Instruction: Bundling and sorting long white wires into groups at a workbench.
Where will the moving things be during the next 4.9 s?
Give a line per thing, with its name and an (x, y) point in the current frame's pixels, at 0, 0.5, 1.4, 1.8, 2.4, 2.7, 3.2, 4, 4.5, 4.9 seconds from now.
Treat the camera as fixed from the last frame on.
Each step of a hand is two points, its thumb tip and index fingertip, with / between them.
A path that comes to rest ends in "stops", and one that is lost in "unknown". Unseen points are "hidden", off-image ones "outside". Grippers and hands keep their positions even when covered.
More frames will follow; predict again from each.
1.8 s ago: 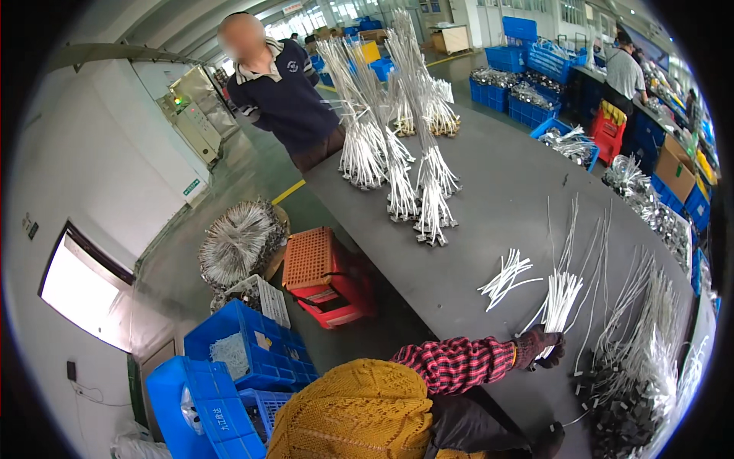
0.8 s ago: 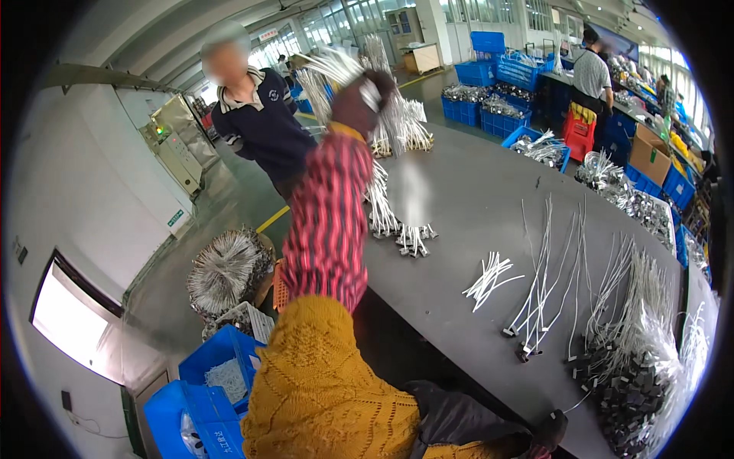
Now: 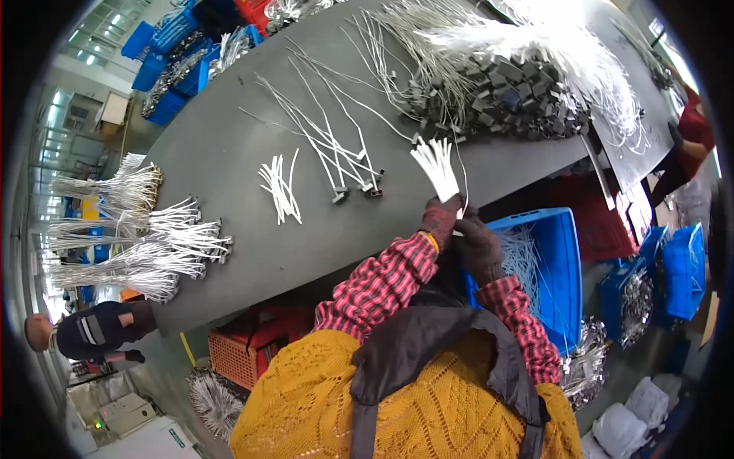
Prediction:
bunch of short white sleeves: (439, 172) (426, 162) (371, 145) (370, 154) (355, 148) (431, 160) (388, 140) (378, 156) (319, 148) (367, 123)
long white wire with metal cap: (463, 178) (481, 233) (445, 216) (346, 108) hidden hidden hidden hidden hidden hidden
long white wire with metal cap: hidden hidden hidden hidden (464, 138) (456, 159) (477, 227) (356, 124) (350, 127) hidden
left hand: (457, 193)/(462, 198) (455, 177)/(462, 181) (404, 161)/(416, 166) (396, 179)/(398, 183) (387, 169)/(393, 171) (460, 182)/(465, 188) (422, 146)/(430, 149) (411, 173)/(416, 179) (344, 174)/(351, 180) (365, 154)/(366, 158)
right hand: (459, 235)/(458, 220) (540, 350)/(541, 345) (523, 314)/(523, 306) (407, 197)/(413, 180) (458, 181)/(456, 165) (473, 264)/(471, 253) (553, 349)/(555, 345) (430, 210)/(435, 186) (392, 201)/(404, 172) (390, 206)/(404, 188)

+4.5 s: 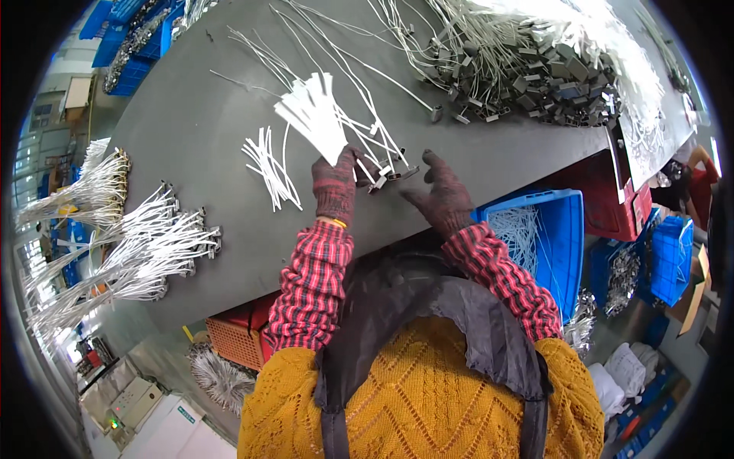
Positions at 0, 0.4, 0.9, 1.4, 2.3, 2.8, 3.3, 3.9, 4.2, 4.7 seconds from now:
bunch of short white sleeves: (318, 119) (379, 88) (315, 99) (444, 130) (402, 120) (394, 143) (348, 123) (443, 126) (418, 118) (411, 134)
long white wire with metal cap: hidden hidden (462, 90) (480, 123) (493, 221) (385, 106) (370, 73) hidden hidden hidden
long white wire with metal cap: hidden hidden hidden hidden (491, 132) (491, 132) (485, 125) (505, 229) (495, 215) (401, 99)
left hand: (352, 151)/(359, 157) (377, 126)/(376, 130) (347, 130)/(351, 135) (466, 163)/(464, 168) (445, 133)/(448, 136) (439, 162)/(441, 164) (392, 148)/(398, 150) (481, 143)/(485, 146) (456, 131)/(464, 134) (453, 158)/(459, 162)
right hand: (411, 185)/(425, 151) (409, 191)/(423, 168) (457, 135)/(462, 112) (460, 215)/(455, 203) (536, 337)/(541, 329) (474, 223)/(477, 199) (505, 185)/(499, 170) (536, 332)/(540, 326) (537, 337)/(541, 330) (474, 214)/(484, 191)

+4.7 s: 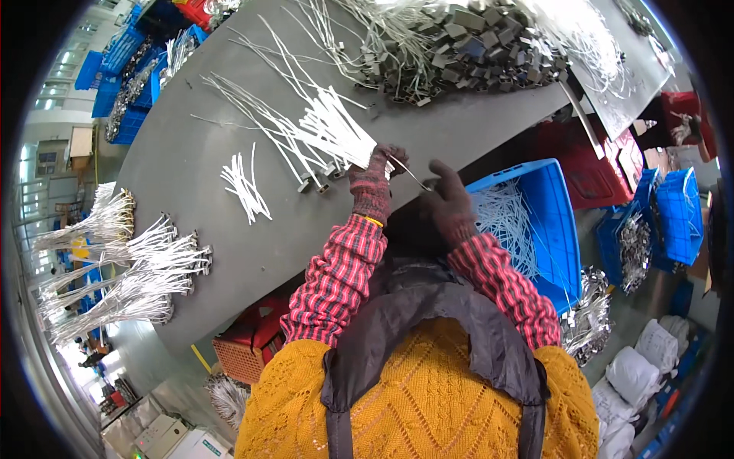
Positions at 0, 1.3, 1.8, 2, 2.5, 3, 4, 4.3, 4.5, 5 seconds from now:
bunch of short white sleeves: (343, 132) (301, 127) (404, 139) (401, 139) (357, 125) (342, 140) (414, 135) (411, 144) (392, 130) (357, 126)
long white wire with metal cap: hidden (421, 103) (435, 144) (470, 221) (450, 208) (320, 100) hidden hidden hidden hidden
long white wire with metal cap: hidden hidden hidden hidden hidden hidden (440, 131) (471, 210) (472, 207) (442, 200)
left hand: (386, 145)/(395, 148) (335, 146)/(341, 146) (438, 158)/(444, 164) (434, 149)/(443, 154) (394, 134)/(405, 137) (380, 155)/(387, 157) (448, 155)/(452, 161) (445, 154)/(453, 158) (428, 139)/(438, 141) (396, 138)/(406, 141)
right hand: (428, 197)/(435, 173) (422, 142)/(419, 129) (490, 281)/(490, 274) (536, 323)/(537, 315) (543, 323)/(546, 317) (393, 172)/(402, 147) (462, 240)/(459, 232) (532, 320)/(535, 310) (541, 339)/(545, 327) (528, 307)/(535, 291)

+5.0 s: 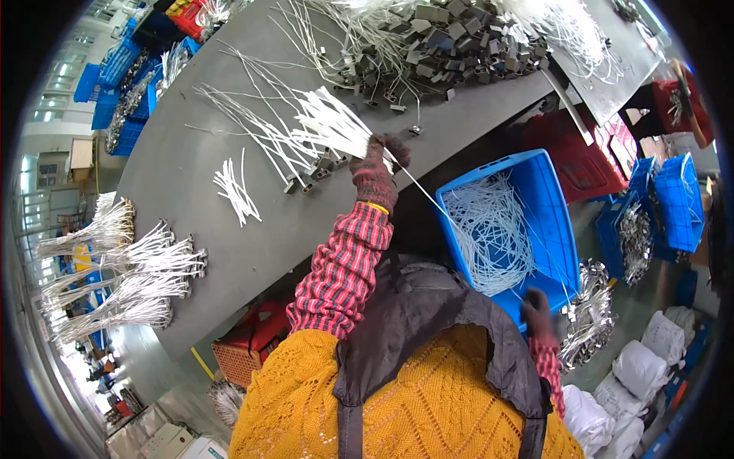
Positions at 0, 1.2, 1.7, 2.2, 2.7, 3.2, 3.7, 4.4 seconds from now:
bunch of short white sleeves: (337, 126) (380, 132) (351, 113) (361, 131) (259, 136) (277, 138) (261, 142) (265, 140)
long white wire with metal cap: hidden (412, 132) (449, 191) (380, 135) (290, 141) (265, 124) (252, 127) (255, 121)
left hand: (375, 135)/(386, 138) (414, 145)/(421, 149) (392, 120)/(400, 122) (398, 148)/(403, 153) (291, 136)/(305, 136) (314, 145)/(322, 149) (302, 145)/(316, 144) (292, 150)/(300, 151)
right hand: (523, 301)/(530, 285) (457, 255)/(458, 246) (540, 325)/(544, 319) (470, 236)/(472, 212) (391, 197)/(393, 168) (354, 184)/(356, 153) (345, 176)/(344, 146) (338, 178)/(333, 147)

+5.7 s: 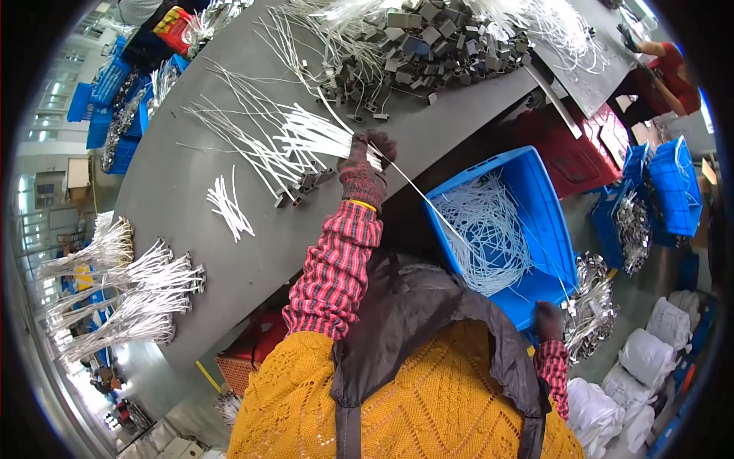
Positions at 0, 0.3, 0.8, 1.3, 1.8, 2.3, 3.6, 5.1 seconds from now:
bunch of short white sleeves: (320, 134) (297, 135) (306, 153) (262, 145) (370, 129) (369, 139) (269, 147) (250, 150)
long white wire with metal cap: (422, 195) (415, 197) (286, 125) hidden hidden hidden hidden hidden
long white wire with metal cap: hidden hidden hidden (377, 100) (381, 125) (449, 207) (376, 206) (330, 184)
left hand: (359, 132)/(373, 133) (340, 126)/(352, 127) (347, 160)/(358, 162) (298, 162)/(304, 165) (405, 149)/(415, 162) (402, 144)/(412, 146) (305, 146)/(315, 145) (289, 149)/(298, 148)
right hand: (535, 312)/(536, 303) (538, 310)/(540, 301) (390, 198)/(391, 172) (386, 128)/(387, 111) (421, 235)/(421, 228) (535, 332)/(535, 326) (524, 282)/(523, 275) (440, 251)/(438, 238)

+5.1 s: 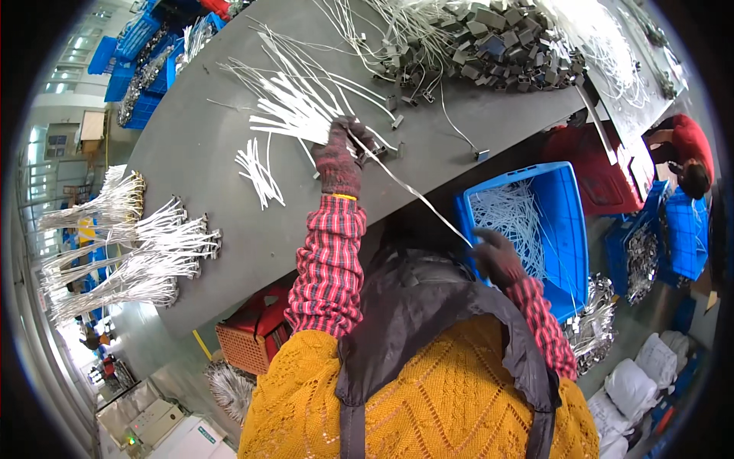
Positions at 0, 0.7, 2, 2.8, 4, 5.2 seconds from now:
bunch of short white sleeves: (298, 114) (284, 113) (361, 106) (312, 122) (438, 128) (335, 113)
long white wire with metal cap: (445, 112) (447, 112) (458, 192) (316, 100) hidden hidden
long white wire with metal cap: hidden hidden hidden hidden (476, 181) (332, 90)
left hand: (342, 120)/(351, 121) (318, 128)/(326, 134) (403, 115)/(413, 117) (361, 130)/(370, 131) (463, 145)/(468, 148) (383, 120)/(393, 123)
right hand: (477, 249)/(474, 236) (481, 169)/(475, 145) (553, 317)/(553, 311) (401, 177)/(404, 148) (514, 277)/(514, 264) (428, 173)/(437, 145)

